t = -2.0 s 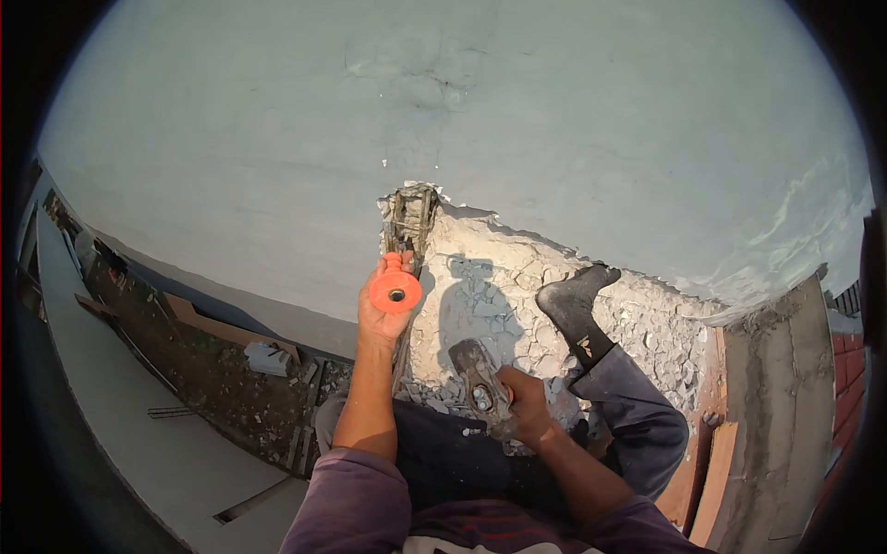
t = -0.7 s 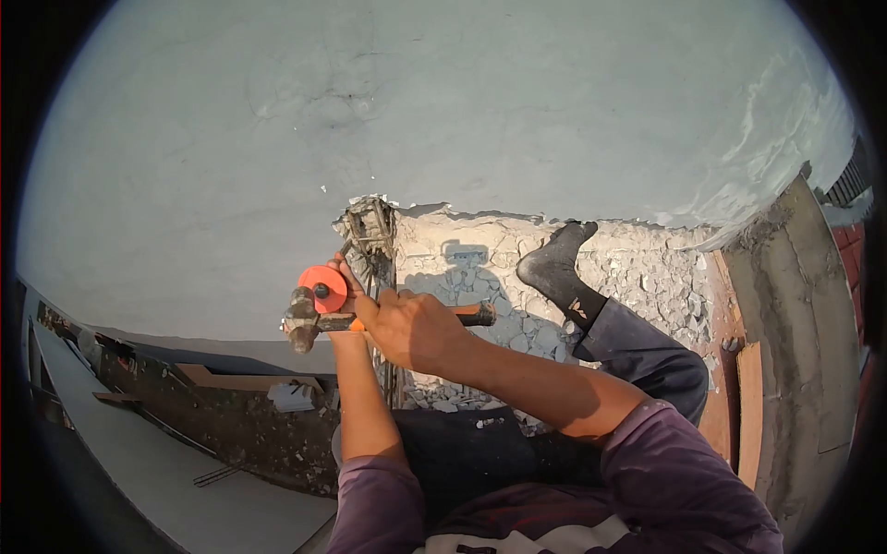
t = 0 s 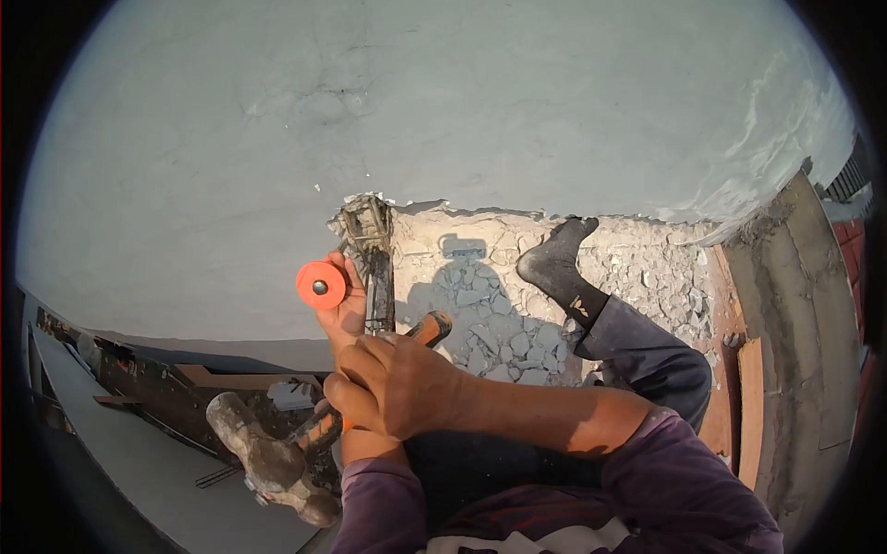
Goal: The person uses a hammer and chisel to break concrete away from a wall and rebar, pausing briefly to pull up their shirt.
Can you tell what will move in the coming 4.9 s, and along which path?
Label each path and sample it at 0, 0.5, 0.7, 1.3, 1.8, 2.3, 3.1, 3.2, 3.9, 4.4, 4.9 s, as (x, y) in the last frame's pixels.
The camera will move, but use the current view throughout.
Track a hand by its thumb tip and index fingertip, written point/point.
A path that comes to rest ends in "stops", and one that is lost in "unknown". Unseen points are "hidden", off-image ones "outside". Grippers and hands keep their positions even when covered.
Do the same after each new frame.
chisel with orange hand guard: (323, 284) (324, 283) (322, 290) (354, 311) (394, 325) (398, 312) (418, 292) (417, 291) (433, 268) (420, 220) (427, 226)
ball-peen hammer with orange and black handle: (322, 424) (365, 312) (386, 323) (512, 371) (528, 366) (520, 370) (528, 364) (528, 364) (534, 360) (586, 248) (586, 239)
left hand: (312, 277)/(323, 260) (317, 275)/(329, 263) (314, 272)/(335, 255) (364, 304)/(361, 301) (401, 314)/(400, 317) (404, 301)/(402, 302) (421, 286)/(418, 284) (421, 287)/(420, 283) (415, 250)/(422, 254) (394, 212)/(401, 209) (395, 217)/(406, 213)
right hand: (341, 400)/(329, 363) (366, 331)/(378, 313) (391, 338)/(411, 324) (509, 383)/(523, 383) (523, 378)/(535, 373) (519, 382)/(532, 376) (525, 373)/(536, 370) (526, 373)/(537, 370) (523, 367)/(530, 368) (572, 253)/(563, 250) (564, 235)/(552, 247)

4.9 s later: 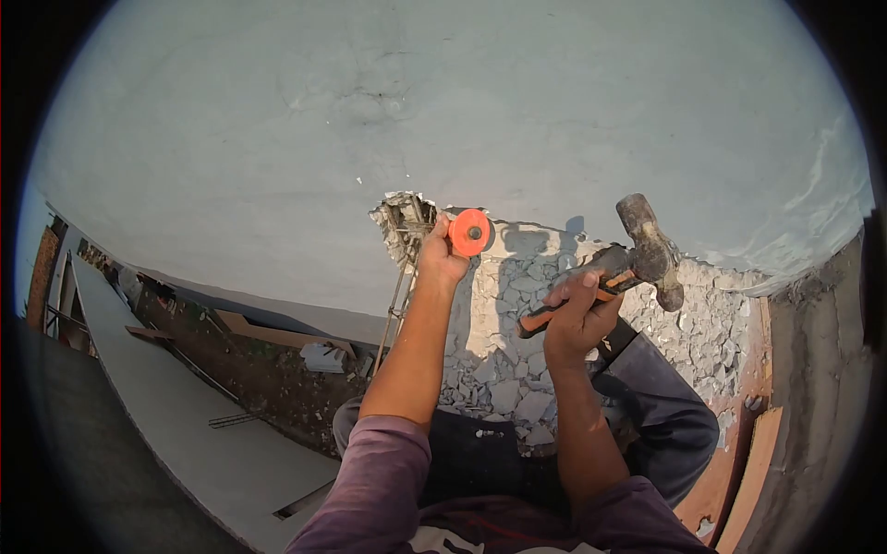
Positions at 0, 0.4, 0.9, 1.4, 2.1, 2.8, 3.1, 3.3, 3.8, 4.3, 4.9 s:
chisel with orange hand guard: (466, 231) (468, 237) (462, 231) (460, 233) (467, 239) (468, 223) (465, 223) (463, 220) (460, 222) (457, 227) (465, 265)
ball-peen hammer with orange and black handle: (608, 283) (598, 281) (588, 299) (599, 307) (550, 335) (515, 291) (650, 304) (521, 284) (525, 288) (528, 286) (528, 339)
left hand: (435, 217)/(446, 215) (440, 220)/(450, 220) (433, 216)/(445, 214) (430, 214)/(447, 215) (441, 223)/(455, 220) (439, 212)/(456, 208) (437, 207)/(450, 204) (436, 198)/(450, 197) (435, 209)/(452, 203) (435, 207)/(453, 206) (454, 239)/(460, 243)
right hand: (586, 274)/(572, 284) (577, 278)/(567, 292) (565, 293)/(555, 301) (551, 281)/(544, 289) (534, 334)/(543, 345) (498, 289)/(506, 301) (629, 283)/(610, 289) (503, 280)/(511, 294) (508, 292)/(515, 301) (514, 283)/(516, 298) (512, 338)/(521, 349)

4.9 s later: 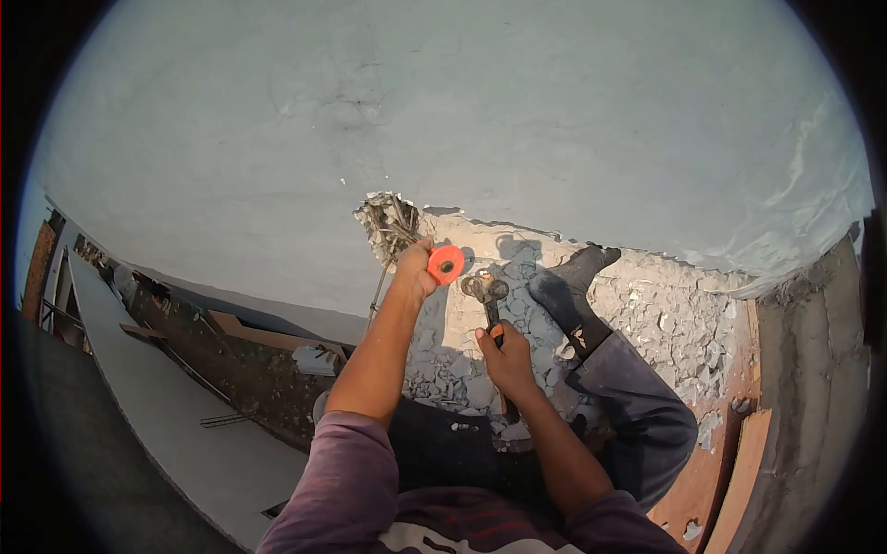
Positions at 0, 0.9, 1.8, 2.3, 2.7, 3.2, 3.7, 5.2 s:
chisel with orange hand guard: (441, 262) (420, 276) (418, 251) (422, 258) (419, 257) (425, 282) (413, 274) (418, 254)
ball-peen hammer with orange and black handle: (496, 331) (528, 329) (446, 298) (451, 299) (465, 305) (505, 360) (489, 366) (462, 308)
left hand: (431, 238)/(437, 241) (403, 255)/(409, 254) (396, 232)/(410, 231) (402, 241)/(413, 239) (397, 239)/(413, 238) (426, 274)/(431, 281) (402, 261)/(411, 262) (394, 238)/(404, 236)
right hand: (480, 329)/(490, 341) (495, 323)/(496, 325) (430, 296)/(439, 304) (434, 303)/(443, 312) (448, 308)/(460, 318) (485, 363)/(501, 373) (472, 367)/(484, 376) (437, 312)/(445, 323)

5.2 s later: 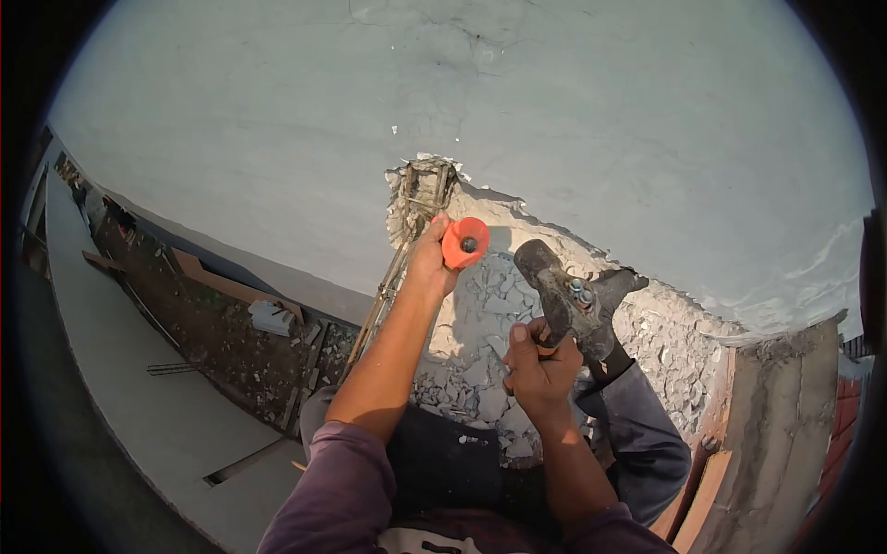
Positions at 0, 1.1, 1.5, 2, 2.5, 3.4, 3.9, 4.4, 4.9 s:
chisel with orange hand guard: (462, 241) (449, 267) (439, 265) (457, 276) (463, 244) (470, 265) (455, 241) (442, 233) (448, 235)
ball-peen hammer with orange and black handle: (549, 330) (525, 395) (505, 399) (507, 400) (559, 358) (538, 370) (610, 357) (495, 292) (517, 296)
left hand: (437, 215)/(449, 215) (445, 249)/(451, 254) (443, 251)/(448, 261) (460, 264)/(463, 272) (451, 222)/(461, 228) (467, 252)/(474, 259) (434, 216)/(446, 217) (422, 208)/(448, 209) (421, 212)/(449, 212)
right hand: (518, 330)/(520, 343) (512, 400)/(524, 404) (496, 406)/(508, 406) (498, 404)/(510, 408) (538, 333)/(526, 345) (519, 364)/(521, 378) (585, 333)/(573, 346) (472, 287)/(478, 303) (492, 291)/(499, 313)

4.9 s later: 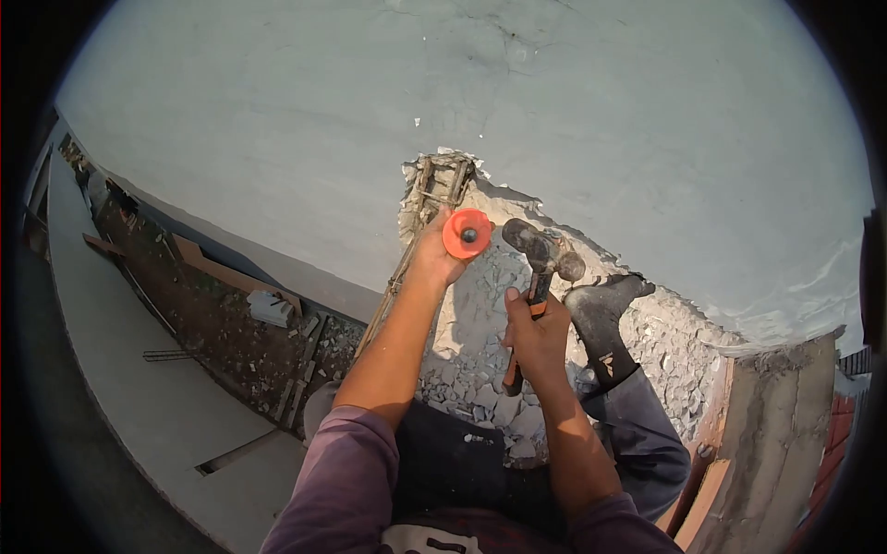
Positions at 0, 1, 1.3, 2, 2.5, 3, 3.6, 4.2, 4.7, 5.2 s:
chisel with orange hand guard: (463, 231) (462, 259) (473, 272) (468, 273) (486, 247) (507, 217) (500, 216) (485, 276) (439, 272) (428, 264)
ball-peen hammer with orange and black handle: (536, 295) (526, 388) (534, 382) (535, 384) (551, 380) (535, 298) (560, 317) (565, 349) (565, 388) (477, 379)
left hand: (438, 207)/(465, 208) (476, 251)/(472, 261) (486, 266)/(488, 276) (482, 273)/(482, 283) (479, 227)/(488, 234) (490, 203)/(501, 202) (491, 198)/(504, 196) (482, 255)/(481, 259) (438, 240)/(439, 239) (427, 235)/(430, 237)
right hand: (512, 289)/(516, 311) (515, 397)/(527, 399) (524, 391)/(534, 395) (523, 392)/(534, 394) (538, 382)/(540, 386) (529, 298)/(529, 310) (552, 321)/(552, 328) (550, 354)/(550, 361) (524, 397)/(541, 381) (475, 391)/(487, 384)

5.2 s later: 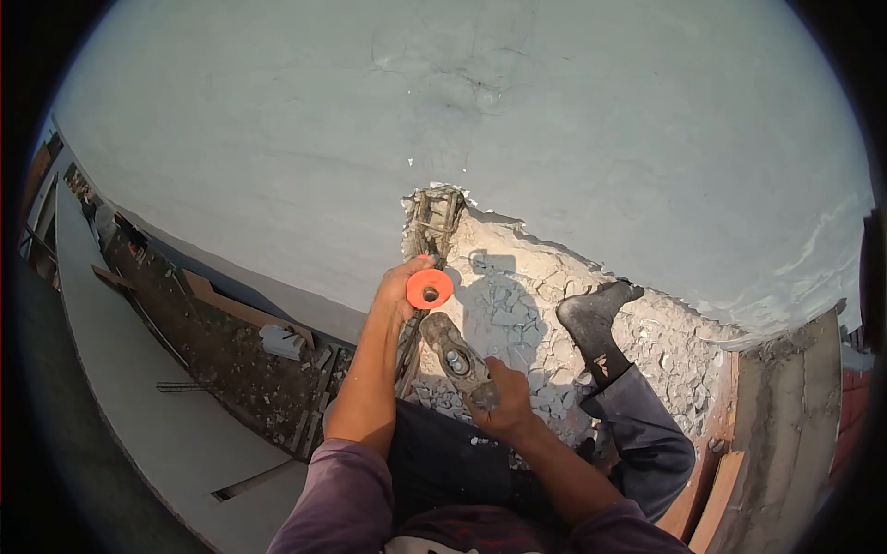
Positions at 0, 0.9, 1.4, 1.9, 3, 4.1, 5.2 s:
chisel with orange hand guard: (428, 284) (460, 275) (454, 284) (456, 289) (452, 283) (450, 255) (454, 262)
ball-peen hammer with orange and black handle: (470, 371) (501, 381) (530, 392) (534, 388) (534, 393) (493, 369) (495, 316)
left hand: (426, 259)/(429, 261) (459, 262)/(464, 271) (446, 265)/(451, 272) (450, 268)/(452, 270) (451, 256)/(455, 261) (433, 240)/(442, 241) (438, 244)/(446, 241)
right hand: (469, 382)/(479, 375) (492, 391)/(506, 392) (524, 400)/(533, 401) (528, 398)/(538, 398) (522, 398)/(531, 399) (468, 357)/(476, 358) (485, 327)/(492, 333)

